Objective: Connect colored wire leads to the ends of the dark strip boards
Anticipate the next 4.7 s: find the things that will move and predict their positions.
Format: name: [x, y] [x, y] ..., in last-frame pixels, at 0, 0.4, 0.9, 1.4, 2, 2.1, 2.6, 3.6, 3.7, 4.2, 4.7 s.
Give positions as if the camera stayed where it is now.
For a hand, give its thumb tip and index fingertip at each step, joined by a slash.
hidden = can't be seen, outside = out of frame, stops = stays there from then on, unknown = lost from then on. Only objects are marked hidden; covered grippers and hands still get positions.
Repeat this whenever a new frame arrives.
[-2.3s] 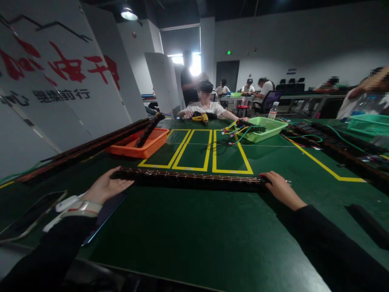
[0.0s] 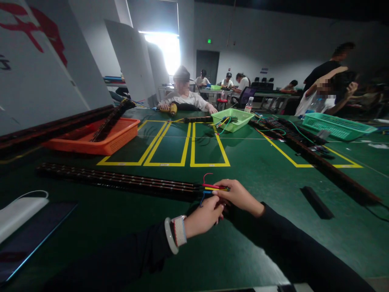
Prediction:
left hand: [226, 206]/[226, 208] [227, 204]/[228, 211] [226, 201]/[230, 202] [216, 192]/[219, 192] [212, 184]/[219, 188] [212, 184]/[219, 189] [211, 183]/[220, 190] [214, 186]/[226, 195] [214, 186]/[227, 196] [213, 186]/[224, 190] [212, 184]/[223, 194]
right hand: [214, 192]/[212, 190] [215, 193]/[211, 189] [216, 193]/[215, 192] [218, 193]/[214, 191] [218, 197]/[216, 190] [218, 195]/[219, 191] [219, 191]/[223, 192] [218, 176]/[222, 184] [218, 174]/[221, 183] [224, 192]/[233, 197] [220, 182]/[224, 187]

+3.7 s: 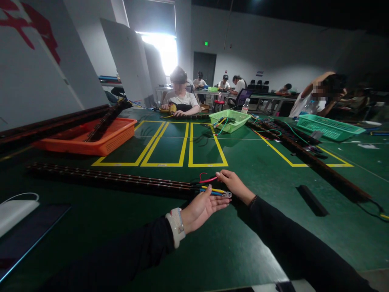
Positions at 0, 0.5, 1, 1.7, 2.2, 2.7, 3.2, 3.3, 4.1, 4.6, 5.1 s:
left hand: [213, 186]/[226, 196] [212, 185]/[223, 190] [211, 184]/[222, 193] [209, 184]/[221, 190] [217, 190]/[224, 199] [215, 187]/[221, 189] [209, 182]/[216, 186] [210, 183]/[215, 188] [209, 182]/[218, 190] [210, 182]/[220, 187] [211, 183]/[223, 191]
right hand: [216, 174]/[219, 183] [223, 192]/[232, 196] [218, 182]/[223, 187] [221, 196]/[230, 195] [220, 189]/[229, 188] [214, 187]/[215, 183] [217, 190]/[214, 190] [216, 193]/[211, 191] [219, 191]/[221, 192] [217, 184]/[221, 189] [216, 178]/[221, 184]

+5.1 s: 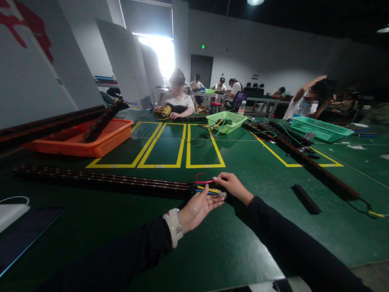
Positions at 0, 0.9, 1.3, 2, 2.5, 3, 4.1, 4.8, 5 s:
left hand: [208, 183]/[220, 192] [207, 183]/[219, 193] [207, 183]/[218, 190] [212, 187]/[221, 197] [214, 189]/[221, 194] [209, 183]/[216, 186] stops
right hand: [214, 178]/[218, 185] [216, 183]/[224, 187] [218, 186]/[225, 186] [217, 190]/[228, 190] [213, 190]/[212, 181] [215, 187]/[215, 190] [215, 184]/[219, 187] [219, 188]/[226, 192] [217, 191]/[224, 195]

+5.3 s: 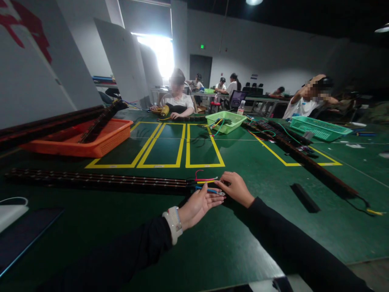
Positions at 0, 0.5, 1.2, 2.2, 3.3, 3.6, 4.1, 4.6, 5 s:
left hand: [207, 182]/[219, 191] [205, 181]/[218, 188] [213, 186]/[224, 198] [207, 182]/[212, 189] [207, 182]/[221, 192] [208, 182]/[219, 188] [207, 183]/[219, 190] [207, 182]/[219, 193] [206, 181]/[218, 188]
right hand: [215, 182]/[222, 186] [218, 189]/[223, 187] [216, 187]/[222, 184] [213, 192]/[211, 193] [213, 178]/[217, 181] [217, 183]/[225, 188] [215, 185]/[223, 190] [214, 183]/[223, 187] [216, 192]/[225, 192]

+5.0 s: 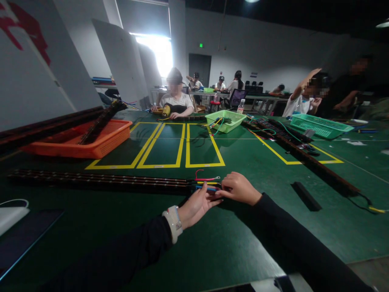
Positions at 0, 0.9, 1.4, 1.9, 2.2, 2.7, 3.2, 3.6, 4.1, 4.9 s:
left hand: [207, 181]/[218, 187] [215, 189]/[221, 192] [215, 189]/[218, 190] [209, 182]/[216, 187] [206, 180]/[215, 188] [205, 180]/[218, 188] [207, 180]/[222, 192] [207, 181]/[220, 188] [207, 181]/[221, 193] [211, 185]/[220, 189]
right hand: [216, 192]/[226, 192] [216, 187]/[218, 177] [213, 187]/[212, 181] [214, 184]/[216, 187] [214, 190]/[214, 191] [214, 186]/[219, 189] [214, 175]/[216, 182] [218, 187]/[227, 192] [216, 182]/[223, 186] [217, 188]/[224, 188]

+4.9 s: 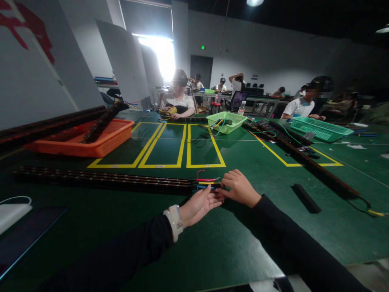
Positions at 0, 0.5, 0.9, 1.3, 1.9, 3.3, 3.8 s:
long dark strip board with red, yellow and blue wire leads: [115, 180] [113, 181] [107, 182] [120, 175] [148, 180] [214, 137] [247, 115]
left hand: [212, 185]/[220, 190] [232, 216]/[234, 228] [234, 226]/[236, 233] [223, 207]/[223, 194] [215, 201]/[212, 184] [217, 203]/[217, 181] [217, 202]/[220, 184]
right hand: [217, 189]/[225, 189] [208, 187]/[207, 175] [192, 192]/[192, 182] [206, 175]/[206, 168] [214, 181]/[213, 164] [244, 162]/[247, 150] [250, 129]/[253, 132]

